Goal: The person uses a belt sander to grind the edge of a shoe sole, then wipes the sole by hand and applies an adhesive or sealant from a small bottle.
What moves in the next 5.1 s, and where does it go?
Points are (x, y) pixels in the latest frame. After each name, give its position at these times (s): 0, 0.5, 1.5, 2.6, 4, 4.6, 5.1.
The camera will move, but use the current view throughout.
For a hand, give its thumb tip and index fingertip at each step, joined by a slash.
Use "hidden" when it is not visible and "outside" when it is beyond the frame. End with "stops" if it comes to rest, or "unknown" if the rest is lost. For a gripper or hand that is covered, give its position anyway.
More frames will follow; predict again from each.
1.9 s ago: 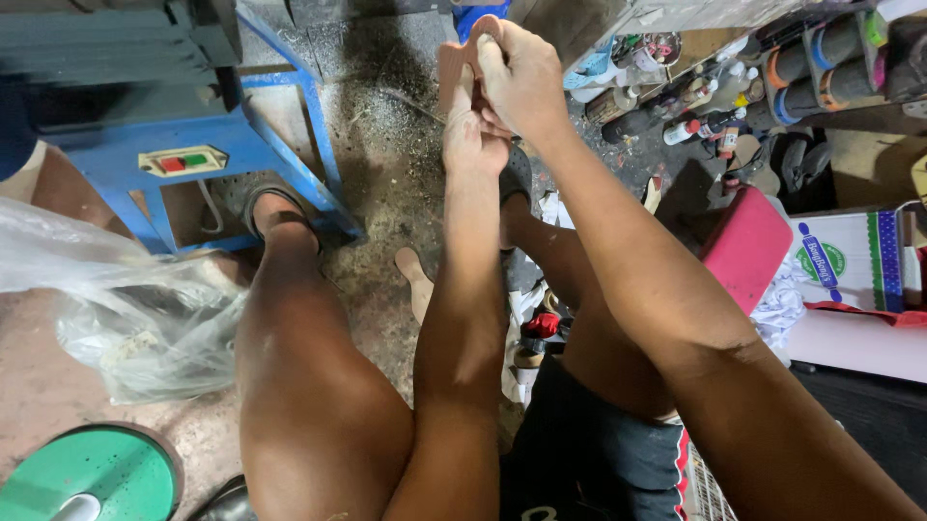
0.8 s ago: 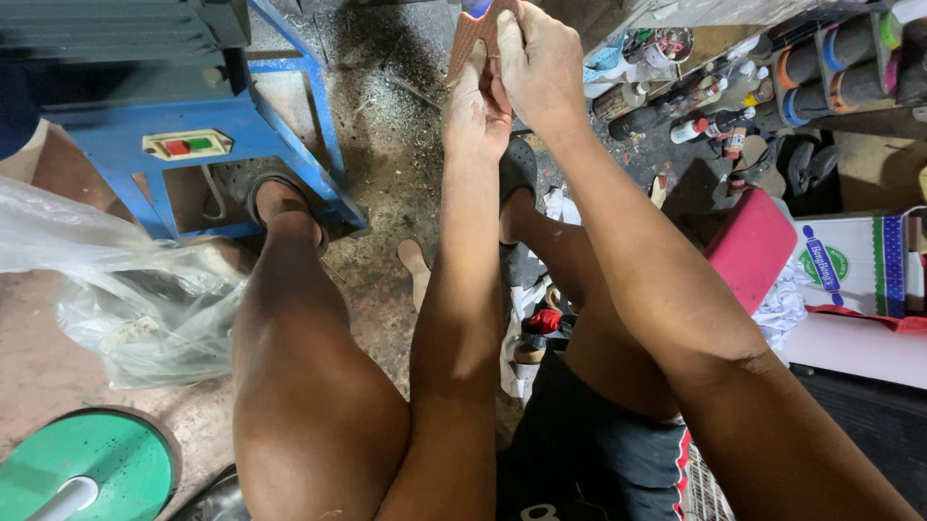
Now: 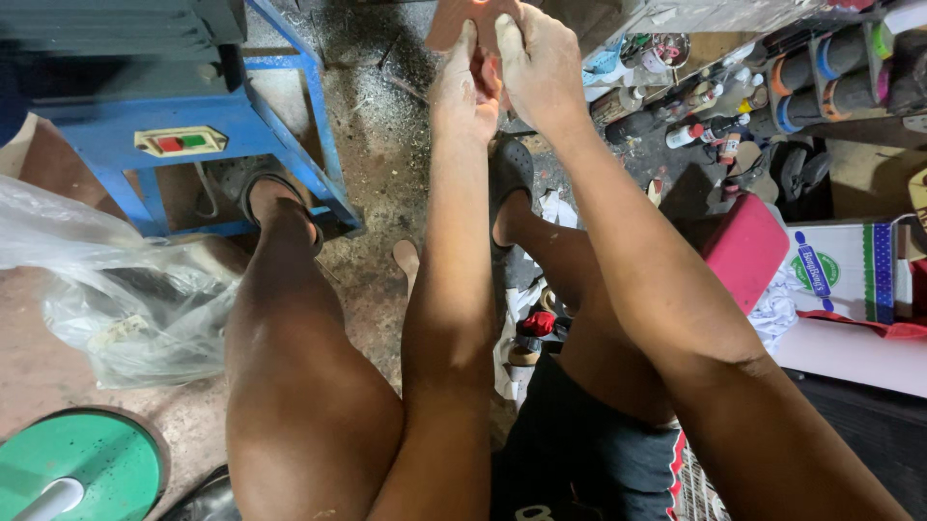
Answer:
pinkish-brown textured shoe sole: (472, 14) (473, 19) (480, 25) (495, 43) (501, 40) (484, 84) (500, 52)
left hand: (465, 29)/(472, 39) (477, 24)/(492, 29) (478, 26)/(492, 45) (468, 39)/(483, 42) (484, 47)/(504, 47) (459, 62)/(471, 53) (460, 15)/(498, 34)
right hand: (505, 16)/(498, 22) (520, 12)/(520, 9) (517, 9)/(522, 19) (525, 60)/(510, 60) (525, 66)/(517, 43) (525, 82)/(494, 104) (523, 30)/(493, 71)

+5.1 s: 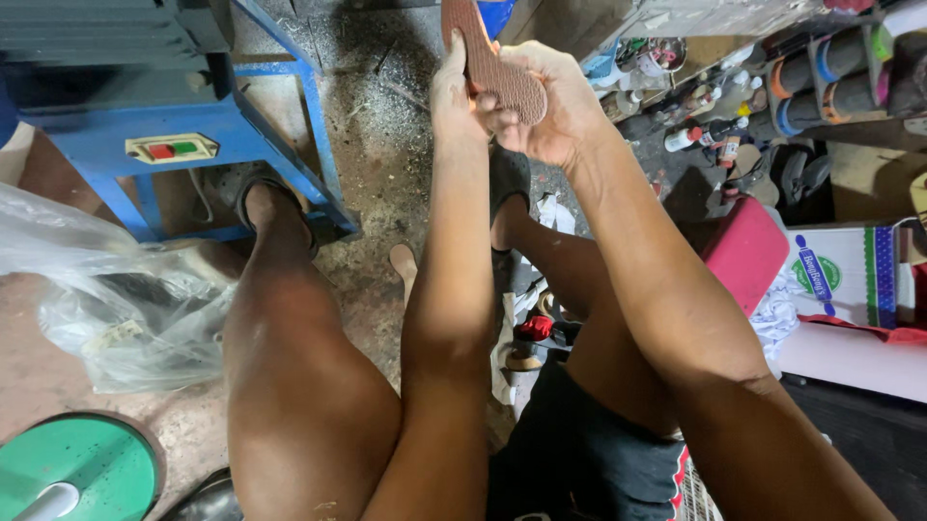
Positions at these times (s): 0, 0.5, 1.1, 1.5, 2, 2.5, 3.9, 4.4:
pinkish-brown textured shoe sole: (490, 67) (491, 35) (492, 64) (495, 75) (490, 51) (500, 75) (497, 99) (506, 110)
left hand: (450, 30)/(489, 47) (447, 8)/(477, 36) (457, 28)/(490, 41) (459, 42)/(488, 47) (445, 11)/(473, 34) (459, 25)/(485, 40) (466, 40)/(494, 33) (468, 44)/(485, 37)
right hand: (509, 46)/(481, 86) (509, 6)/(468, 45) (502, 37)/(472, 77) (521, 61)/(482, 95) (512, 25)/(471, 70) (523, 51)/(484, 89) (496, 56)/(506, 63) (501, 80)/(511, 63)

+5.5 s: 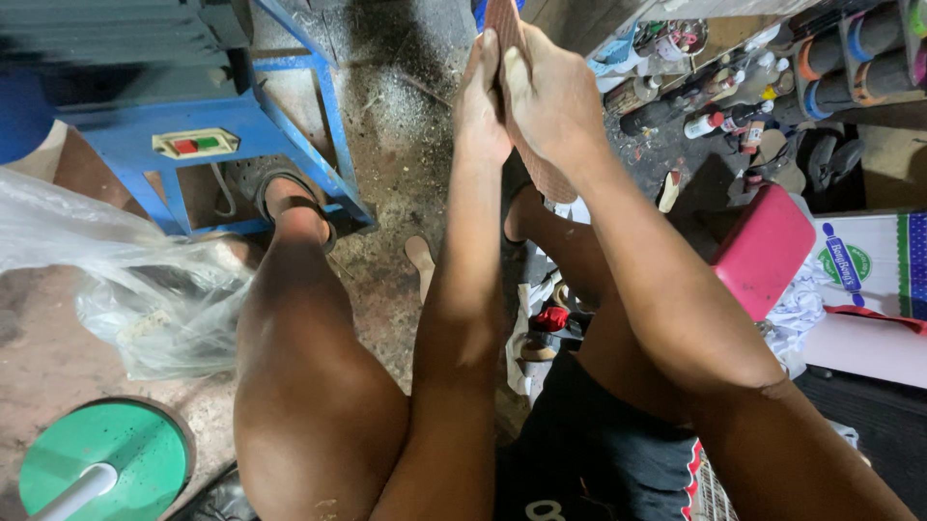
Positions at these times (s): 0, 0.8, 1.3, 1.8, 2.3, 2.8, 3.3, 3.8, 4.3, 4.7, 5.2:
pinkish-brown textured shoe sole: (516, 109) (507, 102) (500, 87) (500, 104) (498, 94) (513, 53) (499, 52) (479, 57) (480, 63) (484, 54) (497, 40)
left hand: (481, 43)/(497, 31) (476, 41)/(489, 27) (477, 44)/(488, 34) (474, 50)/(490, 59) (477, 40)/(496, 43) (480, 35)/(466, 38) (473, 80)/(499, 84) (475, 71)/(485, 61) (475, 69)/(490, 73) (477, 64)/(489, 67) (488, 50)/(495, 59)
right hand: (511, 53)/(507, 26) (495, 19)/(505, 28) (501, 30)/(501, 29) (495, 23)/(490, 27) (502, 13)/(499, 23) (523, 38)/(508, 37) (509, 39)/(503, 26) (494, 7)/(498, 16) (505, 11)/(502, 11) (512, 10)/(506, 5) (525, 5)/outside

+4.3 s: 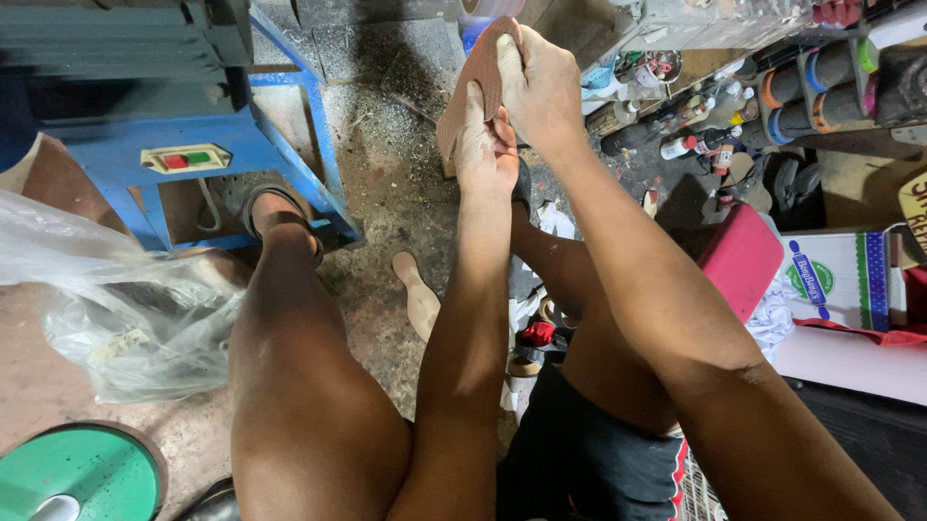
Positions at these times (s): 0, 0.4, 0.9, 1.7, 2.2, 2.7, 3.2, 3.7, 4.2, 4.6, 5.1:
pinkish-brown textured shoe sole: (475, 84) (480, 75) (494, 63) (485, 57) (505, 53) (528, 55) (558, 84) (583, 94) (501, 168) (489, 188) (495, 112)
left hand: (470, 89)/(484, 93) (472, 84)/(483, 87) (484, 71)/(490, 80) (463, 55)/(473, 49) (481, 50)/(496, 47) (503, 41)/(514, 42) (429, 72)/(434, 63) (419, 88)/(412, 74) (477, 90)/(498, 86) (404, 56)/(422, 48) (440, 34)/(452, 40)
right hand: (503, 36)/(500, 36) (511, 36)/(505, 30) (525, 33)/(512, 26) (510, 48)/(501, 33) (531, 46)/(518, 33) (562, 49)/(548, 26) (632, 83)/(610, 77) (703, 97)/(649, 82) (529, 106)/(502, 136) (490, 108)/(432, 147) (483, 43)/(456, 69)

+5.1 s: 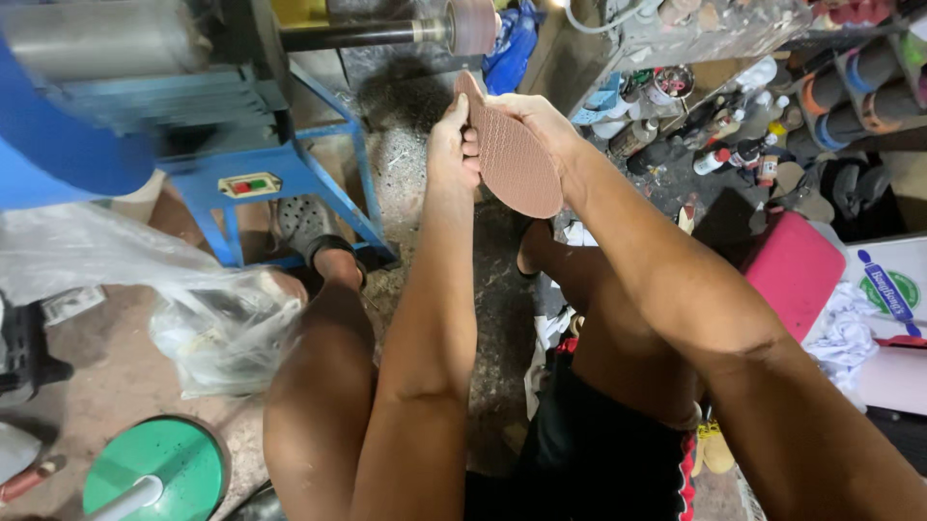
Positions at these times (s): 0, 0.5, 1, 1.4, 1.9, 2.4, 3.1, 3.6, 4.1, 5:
pinkish-brown textured shoe sole: (507, 149) (520, 130) (527, 127) (524, 139) (512, 151) (512, 166) (514, 148) (510, 123) (512, 155) (519, 143)
left hand: (462, 94)/(472, 98) (475, 84)/(486, 94) (478, 79)/(480, 100) (474, 86)/(484, 90) (427, 82)/(471, 100) (459, 91)/(481, 101) (471, 96)/(487, 107) (465, 75)/(469, 97) (468, 94)/(486, 99) (475, 80)/(501, 93)
right hand: (490, 98)/(472, 118) (507, 73)/(483, 93) (510, 71)/(485, 94) (515, 91)/(487, 113) (534, 122)/(485, 136) (523, 118)/(479, 140) (508, 99)/(492, 109) (498, 70)/(474, 86) (502, 107)/(483, 117) (507, 97)/(486, 113)

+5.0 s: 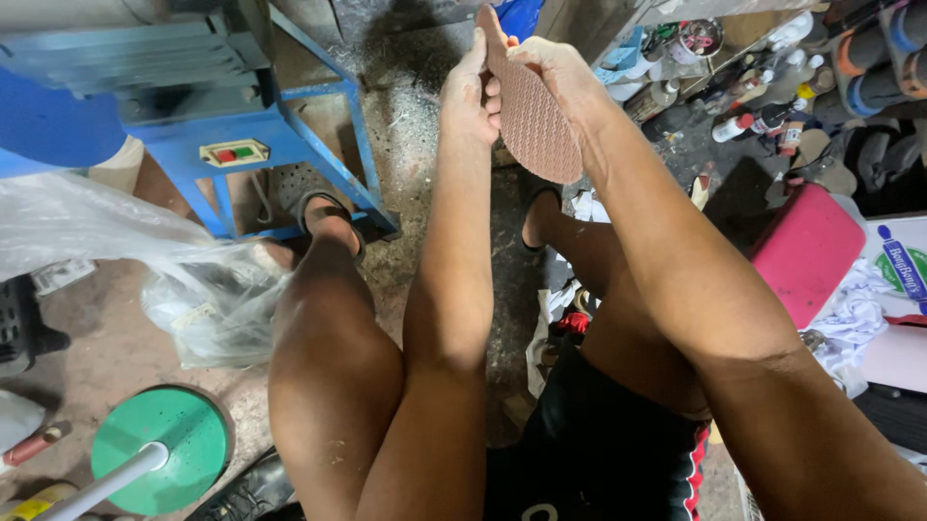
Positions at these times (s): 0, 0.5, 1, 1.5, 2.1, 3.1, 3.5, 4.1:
pinkish-brown textured shoe sole: (529, 104) (510, 101) (536, 92) (514, 160) (540, 182) (574, 195) (589, 149) (513, 168)
dusty beige shoe sole: (471, 322) (471, 322) (471, 322) (471, 322) (471, 322) (489, 308) (624, 258) (822, 496)
left hand: (478, 29)/(509, 44) (445, 31)/(489, 25) (481, 28)/(500, 20) (469, 91)/(485, 95) (421, 257)/(411, 274) (456, 281)/(441, 276) (457, 179)/(463, 181) (428, 127)/(429, 136)
right hand: (516, 50)/(491, 69) (536, 78)/(482, 77) (551, 97)/(507, 65) (503, 144)/(516, 127) (553, 159)/(566, 161) (581, 168)/(583, 165) (593, 117)/(600, 119) (500, 139)/(514, 150)

